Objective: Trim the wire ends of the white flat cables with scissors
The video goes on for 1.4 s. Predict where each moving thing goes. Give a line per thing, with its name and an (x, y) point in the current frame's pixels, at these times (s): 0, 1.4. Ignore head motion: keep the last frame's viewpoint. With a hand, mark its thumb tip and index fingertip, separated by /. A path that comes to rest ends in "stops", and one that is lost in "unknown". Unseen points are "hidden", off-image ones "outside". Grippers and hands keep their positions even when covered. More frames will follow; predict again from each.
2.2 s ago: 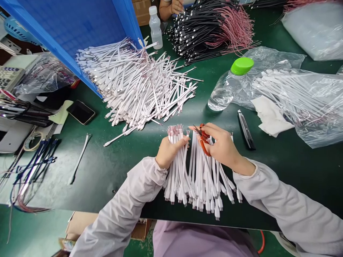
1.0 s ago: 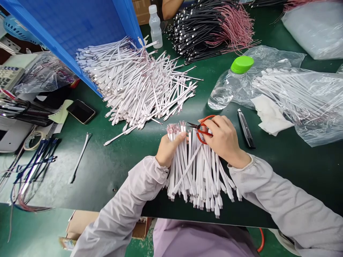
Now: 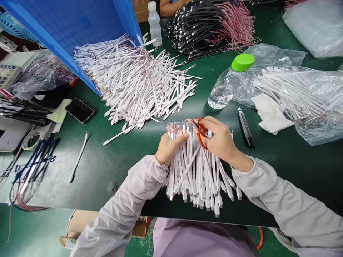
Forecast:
right hand: (197, 129)/(189, 125) (206, 126)/(199, 125)

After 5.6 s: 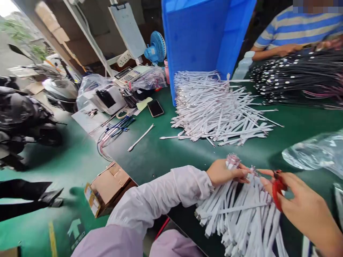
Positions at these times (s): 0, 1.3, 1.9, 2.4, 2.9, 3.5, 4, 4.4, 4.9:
red-handled scissors: (277, 186) (276, 189) (272, 178) (271, 178) (270, 177) (273, 178) (277, 183) (272, 182) (284, 178)
left hand: (255, 175)/(249, 174) (264, 175)/(252, 172) (260, 170)/(249, 169) (258, 168)/(249, 165) (256, 168)/(248, 165) (256, 168)/(249, 166) (255, 179)/(247, 173) (260, 179)/(243, 172) (264, 176)/(254, 177)
right hand: (269, 182)/(269, 183) (282, 193)/(292, 203) (284, 180)/(275, 173) (283, 179)/(273, 173) (283, 179)/(274, 173) (286, 181)/(273, 174) (270, 178)/(261, 169) (264, 179)/(256, 174) (261, 173)/(254, 166)

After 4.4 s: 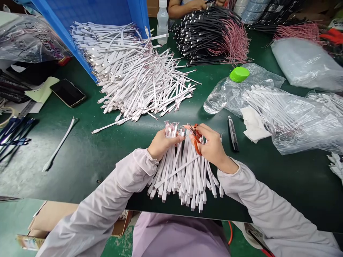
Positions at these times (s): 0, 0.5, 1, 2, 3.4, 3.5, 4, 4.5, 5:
red-handled scissors: (196, 136) (201, 129) (206, 121) (202, 122) (73, 110) (66, 109) (187, 146) (196, 165) (202, 124)
white flat cable: hidden (172, 166) (170, 166) (172, 164) (46, 147) (47, 148) (65, 153) stops
white flat cable: (180, 168) (180, 168) (180, 168) (180, 168) (180, 168) (180, 168) (180, 168) (180, 168) (189, 167)
left hand: (189, 138)/(178, 137) (189, 134)/(185, 137) (191, 135)/(185, 134) (189, 134)/(185, 133) unknown
right hand: (192, 136)/(187, 134) (188, 132)/(184, 128) (190, 124)/(194, 129) (188, 124)/(193, 130) (48, 103)/(55, 106) (45, 109)/(55, 111) (183, 150)/(186, 152) (206, 158)/(196, 165) (185, 125)/(184, 124)

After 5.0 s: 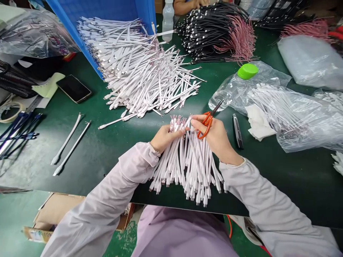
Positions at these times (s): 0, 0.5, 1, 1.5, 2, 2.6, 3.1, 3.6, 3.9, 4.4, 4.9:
red-handled scissors: (208, 120) (233, 122) (199, 131) (198, 131) (204, 129) (196, 132) (197, 131) (205, 129) (208, 124) (207, 125) (184, 145)
bunch of white flat cables: (170, 152) (161, 153) (163, 154) (164, 152) (165, 152) (168, 153) (169, 153) (170, 153) (170, 154) (170, 151) (163, 147)
white flat cable: (198, 159) (212, 157) (172, 150) (172, 152) (172, 152) hidden hidden hidden hidden hidden hidden
left hand: (188, 131)/(189, 130) (184, 124)/(184, 129) (186, 129)/(182, 129) (187, 130)/(183, 129) (188, 130)/(184, 132) (187, 125)/(182, 128) (187, 124)/(182, 126) (189, 126)/(184, 128) (192, 129)/(187, 131) (186, 139)/(182, 140) (178, 133)/(169, 135)
right hand: (191, 122)/(190, 121) (219, 113)/(226, 124) (198, 131)/(198, 128) (201, 131)/(199, 130) (196, 129)/(196, 131) (181, 136)/(184, 137) (183, 138)/(186, 137) (194, 129)/(190, 118) (191, 127)/(190, 124) (201, 127)/(200, 126) (181, 144)/(184, 147)

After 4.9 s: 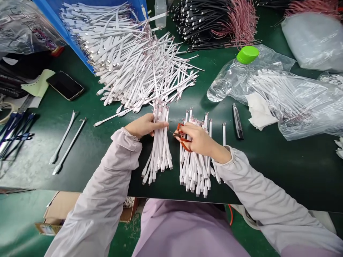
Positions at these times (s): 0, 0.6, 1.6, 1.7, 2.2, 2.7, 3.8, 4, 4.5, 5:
red-handled scissors: (181, 138) (200, 115) (199, 115) (198, 115) (197, 112) (199, 107) (194, 109) (196, 110) (198, 108) (197, 110)
bunch of white flat cables: (160, 141) (172, 144) stops
left hand: (174, 127)/(166, 129) (186, 127)/(181, 125) (186, 119)/(183, 123) (185, 119)/(183, 123) (183, 118)/(182, 123) (186, 119)/(182, 122) (186, 119)/(179, 119) stops
right hand: (178, 137)/(182, 140) (190, 119)/(185, 109) (198, 114)/(193, 110) (202, 113)/(196, 111) (204, 110)/(197, 105) (186, 109)/(186, 113) (181, 111)/(182, 112) (182, 109)/(183, 114) (182, 111)/(181, 114) (180, 113)/(180, 114)

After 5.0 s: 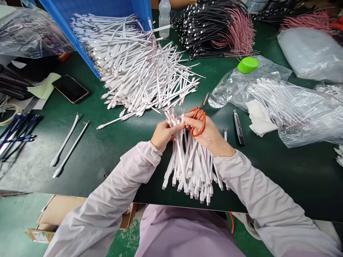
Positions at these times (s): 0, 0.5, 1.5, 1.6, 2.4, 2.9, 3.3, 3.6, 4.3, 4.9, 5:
red-handled scissors: (199, 116) (199, 116) (200, 116) (200, 116) (202, 113) (196, 123) (193, 121) (199, 122) (198, 122) (199, 127) (199, 127)
right hand: (183, 118)/(183, 119) (184, 117)/(186, 119) (184, 117)/(187, 120) (185, 118)/(187, 119) (187, 115)/(190, 118) (192, 124)/(184, 118) (186, 124)/(185, 117) (205, 121)/(198, 119) (203, 124)/(196, 119) (202, 131)/(209, 134) (200, 131)/(209, 135)

